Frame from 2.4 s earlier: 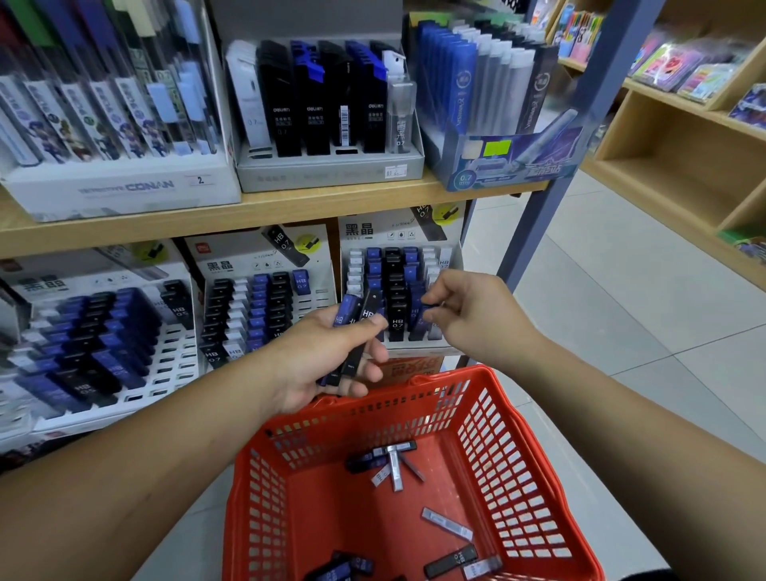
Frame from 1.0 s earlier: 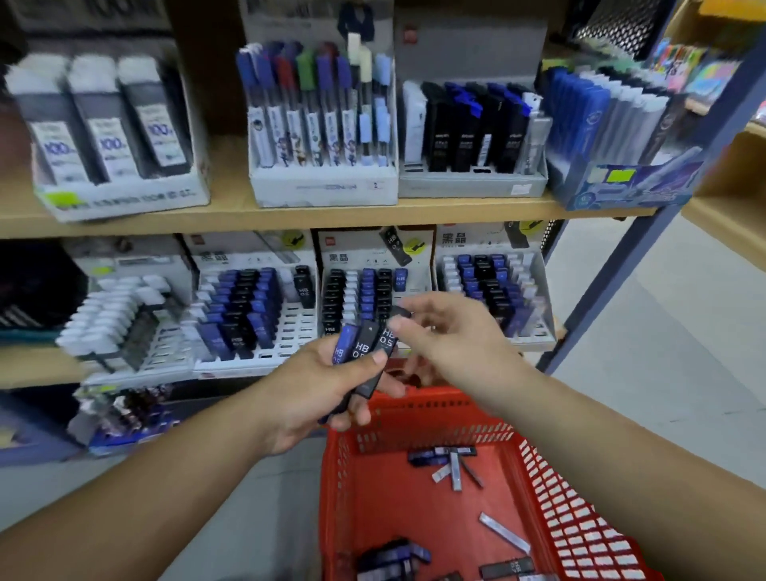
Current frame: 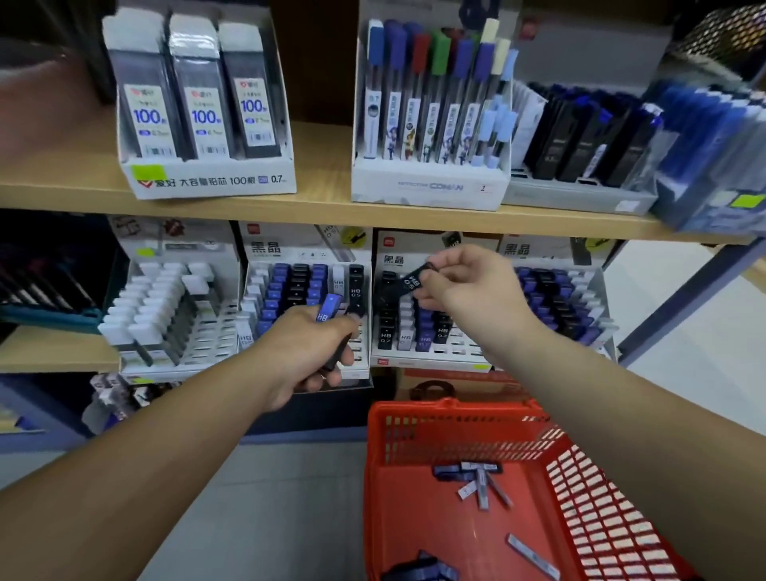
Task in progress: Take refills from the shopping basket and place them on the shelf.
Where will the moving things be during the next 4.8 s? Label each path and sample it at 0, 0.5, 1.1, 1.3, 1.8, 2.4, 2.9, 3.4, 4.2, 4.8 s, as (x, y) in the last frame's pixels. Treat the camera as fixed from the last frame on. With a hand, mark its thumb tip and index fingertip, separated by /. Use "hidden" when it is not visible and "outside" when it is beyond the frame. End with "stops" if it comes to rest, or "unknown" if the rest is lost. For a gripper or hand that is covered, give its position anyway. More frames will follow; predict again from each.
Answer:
black HB 0.5 refill case: (408, 283) (350, 290) (351, 293) (351, 295) (351, 295) hidden hidden hidden hidden hidden
black HB 0.5 refill case: (346, 329) (304, 331) (310, 318) (327, 306) (365, 288) (354, 303) (355, 303) (355, 307) (355, 307) hidden
blue HB 0.5 refill case: (326, 314) (268, 323) (269, 320) (273, 316) (273, 320) (303, 319) (308, 329) (312, 340) hidden hidden
left hand: (356, 320)/(352, 337) (306, 336)/(302, 342) (306, 343)/(301, 334) (314, 337)/(303, 327) (275, 302)/(288, 312) (301, 311)/(297, 290) (306, 323)/(306, 316) (309, 330)/(316, 314) outside/(419, 568) outside/(421, 528)
right hand: (426, 278)/(430, 271) (362, 279)/(357, 273) (365, 286)/(358, 280) (355, 272)/(356, 259) (370, 276)/(372, 265) (359, 291)/(362, 289) (354, 295)/(351, 289) (370, 316)/(374, 314) (525, 567)/(532, 559) outside/(523, 525)

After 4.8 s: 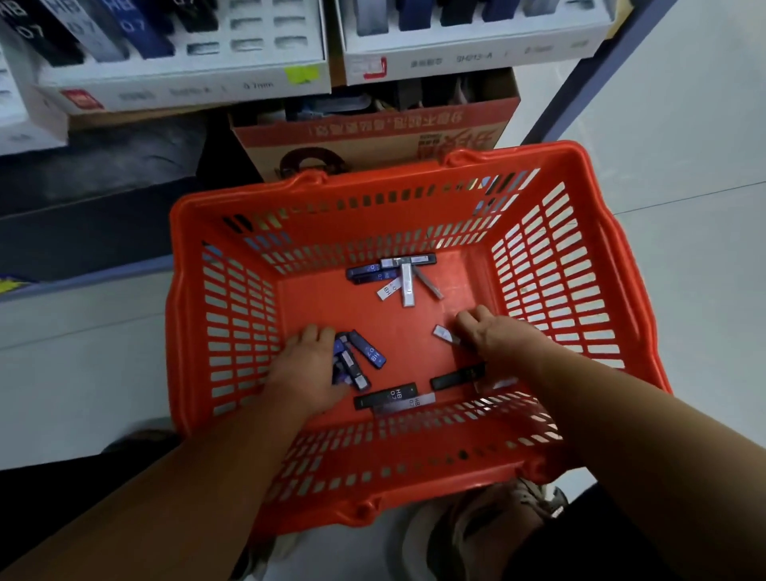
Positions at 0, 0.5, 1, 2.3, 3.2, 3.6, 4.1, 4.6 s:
black HB 0.7 refill case: (456, 377) (456, 377) (438, 321) (422, 303) (418, 299) (442, 290) (408, 339) (417, 330)
blue HB 0.7 refill case: hidden hidden hidden hidden (398, 357) (398, 357) (401, 372) (404, 353)
black refill case with barcode label: hidden (352, 323) (343, 292) (337, 295) stops
blue lead refill case: (366, 350) (369, 352) (346, 322) (338, 317) (312, 311) stops
black lead refill case: (385, 395) (398, 393) (368, 330) (366, 337) (366, 333) (366, 333) (346, 308) (334, 325)
left hand: (349, 384)/(332, 337) (409, 403)/(354, 307) (388, 348)/(328, 278) (377, 372)/(316, 322) (367, 367)/(351, 348) (358, 357)/(347, 342) (340, 336)/(333, 319) (372, 385)/(332, 384)
right hand: (485, 398)/(456, 315) (444, 328)/(475, 306) (442, 345)/(465, 298) (418, 326)/(446, 304) (424, 318)/(437, 307) (436, 324)/(433, 311) (414, 360)/(402, 339) (421, 344)/(430, 332)

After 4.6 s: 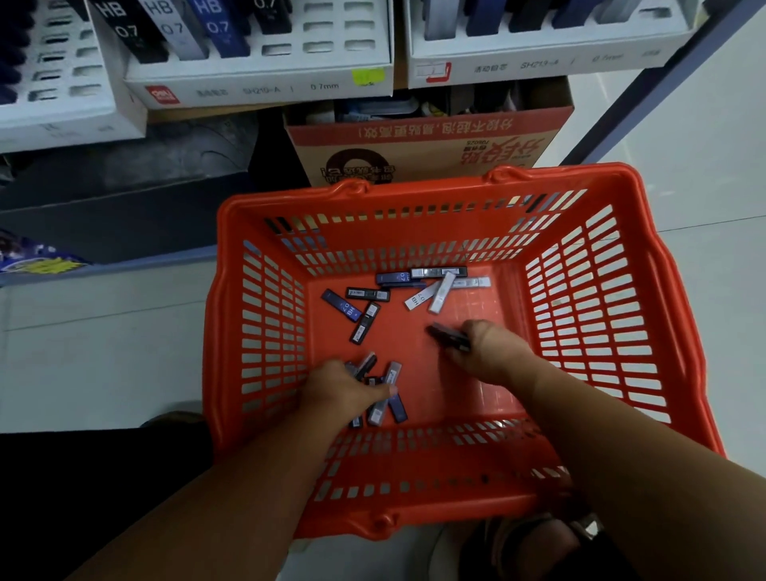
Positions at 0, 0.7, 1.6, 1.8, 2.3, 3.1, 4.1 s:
black HB 0.7 refill case: hidden (380, 334) hidden hidden outside outside outside
black HB 0.7 refill case: (448, 337) (469, 311) hidden hidden outside hidden outside
blue HB 0.7 refill case: (435, 359) (446, 324) hidden hidden hidden hidden hidden
pale grey refill case: hidden (468, 351) hidden outside hidden hidden hidden
left hand: (398, 388)/(358, 383) (391, 346)/(385, 356) unknown
right hand: (450, 352)/(459, 339) (439, 316)/(438, 322) unknown

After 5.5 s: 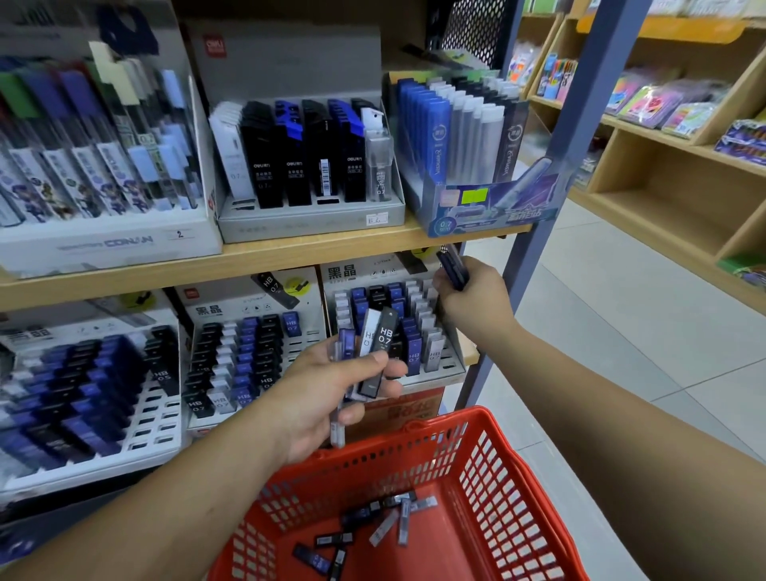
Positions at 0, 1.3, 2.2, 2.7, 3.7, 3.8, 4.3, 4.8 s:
black HB 0.7 refill case: (378, 351) (461, 307) (466, 343) (456, 352) stops
white HB 0.7 refill case: (365, 341) (360, 333) (383, 334) (404, 362) (463, 320) (466, 315) (451, 304) (440, 306)
blue lead refill case: (346, 350) (351, 341) (371, 344) (384, 361) (403, 348) (401, 347) (404, 353) (382, 372)
translucent grey refill case: (336, 395) (346, 398) (361, 399) (368, 404) (381, 395) (379, 393) (389, 362) (369, 379)
black HB 0.7 refill case: (452, 267) (497, 271) (493, 301) (473, 311) (496, 274) (492, 273) (469, 289) (451, 288)
blue HB 0.7 refill case: hidden (506, 270) (502, 302) hidden hidden hidden hidden hidden
pale grey refill case: hidden (509, 257) (500, 288) (479, 301) (498, 259) (494, 257) hidden hidden
left hand: (380, 359)/(378, 353) (377, 349)/(378, 340) (403, 356)/(395, 344) (404, 370)/(416, 368) (423, 342)/(427, 345) (419, 344)/(423, 346) (416, 353)/(422, 361) (394, 376)/(398, 377)
right hand: (438, 278)/(443, 281) (472, 278)/(480, 270) (478, 323)/(480, 318) (461, 334)/(462, 328) (479, 285)/(481, 280) (481, 288)/(484, 275) (465, 299)/(467, 294) (451, 299)/(451, 292)

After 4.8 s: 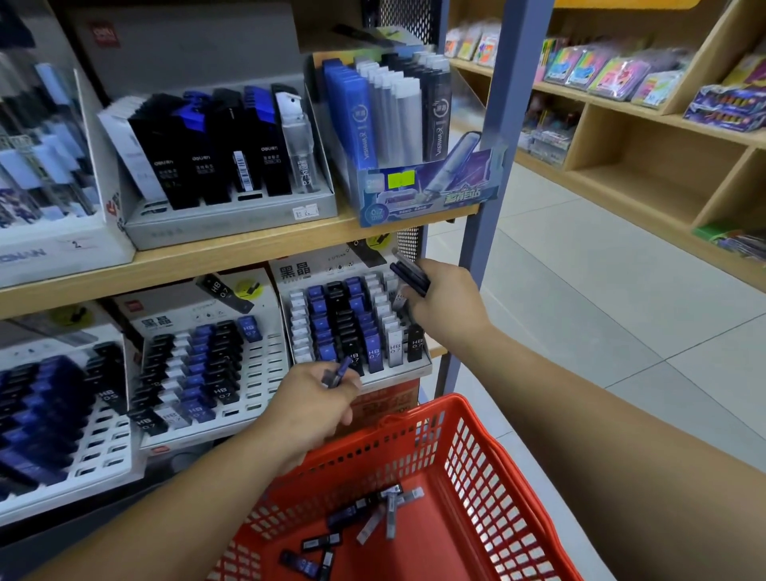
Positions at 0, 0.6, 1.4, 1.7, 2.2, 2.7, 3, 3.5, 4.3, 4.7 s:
blue lead refill case: (341, 371) (339, 361) (328, 352) (336, 349) (326, 340) (297, 328) (270, 329) (293, 349) (354, 313) (354, 279)
translucent grey refill case: (328, 380) (321, 416) (307, 416) (316, 414) (306, 407) (272, 399) (239, 396) (268, 409) (329, 368) (330, 286)
black HB 0.7 refill case: (409, 278) (405, 274) (400, 281) (394, 278) (416, 264) (360, 388) (382, 391) (433, 341) (415, 365) (387, 306)
blue HB 0.7 refill case: hidden hidden hidden hidden hidden (372, 413) (334, 389) (360, 354) (433, 431) (475, 366)
pale grey refill case: hidden hidden hidden hidden hidden (399, 451) (403, 455) (434, 397) (465, 430) (482, 359)
left hand: (354, 375)/(359, 375) (363, 355)/(359, 359) (350, 361)/(354, 356) (357, 361)/(362, 356) (346, 357)/(349, 354) (330, 332)/(330, 347) (286, 356)/(300, 349) (314, 372)/(316, 367) (383, 324)/(379, 335) (369, 283)/(364, 280)
right hand: (409, 289)/(410, 282) (406, 290)/(400, 278) (409, 294)/(401, 279) (395, 292)/(395, 286) (406, 278)/(413, 278) (301, 369)/(318, 425) (339, 331)/(324, 396) (381, 343)/(380, 356) (408, 398)/(403, 414) (442, 339)/(465, 370)

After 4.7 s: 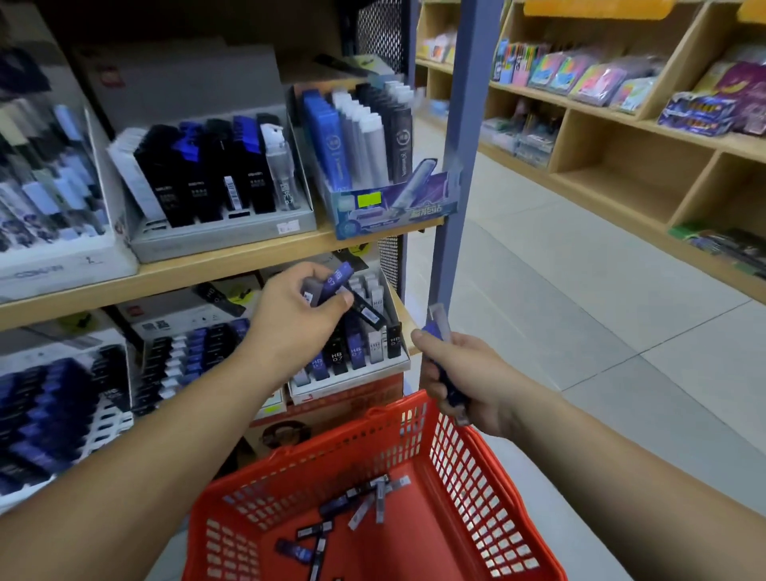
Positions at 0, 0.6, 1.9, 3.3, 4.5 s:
blue lead refill case: (334, 284) (383, 296) (384, 291) (374, 298) (324, 307)
translucent grey refill case: (312, 291) (366, 290) (369, 289) (353, 307) (308, 318)
black HB 0.7 refill case: (364, 308) (389, 316) (383, 316) hidden (389, 323)
blue HB 0.7 refill case: (442, 359) (448, 358) (439, 353) (397, 375) (413, 282)
pale grey refill case: (448, 353) (455, 350) (451, 351) (409, 350) (388, 295)
left hand: (347, 288)/(342, 285) (384, 301)/(392, 297) (385, 296)/(378, 297) (395, 305)/(383, 327) (335, 314)/(333, 326)
right hand: (413, 337)/(433, 363) (423, 325)/(434, 359) (427, 337)/(416, 341) (392, 393)/(387, 395) (397, 284)/(401, 282)

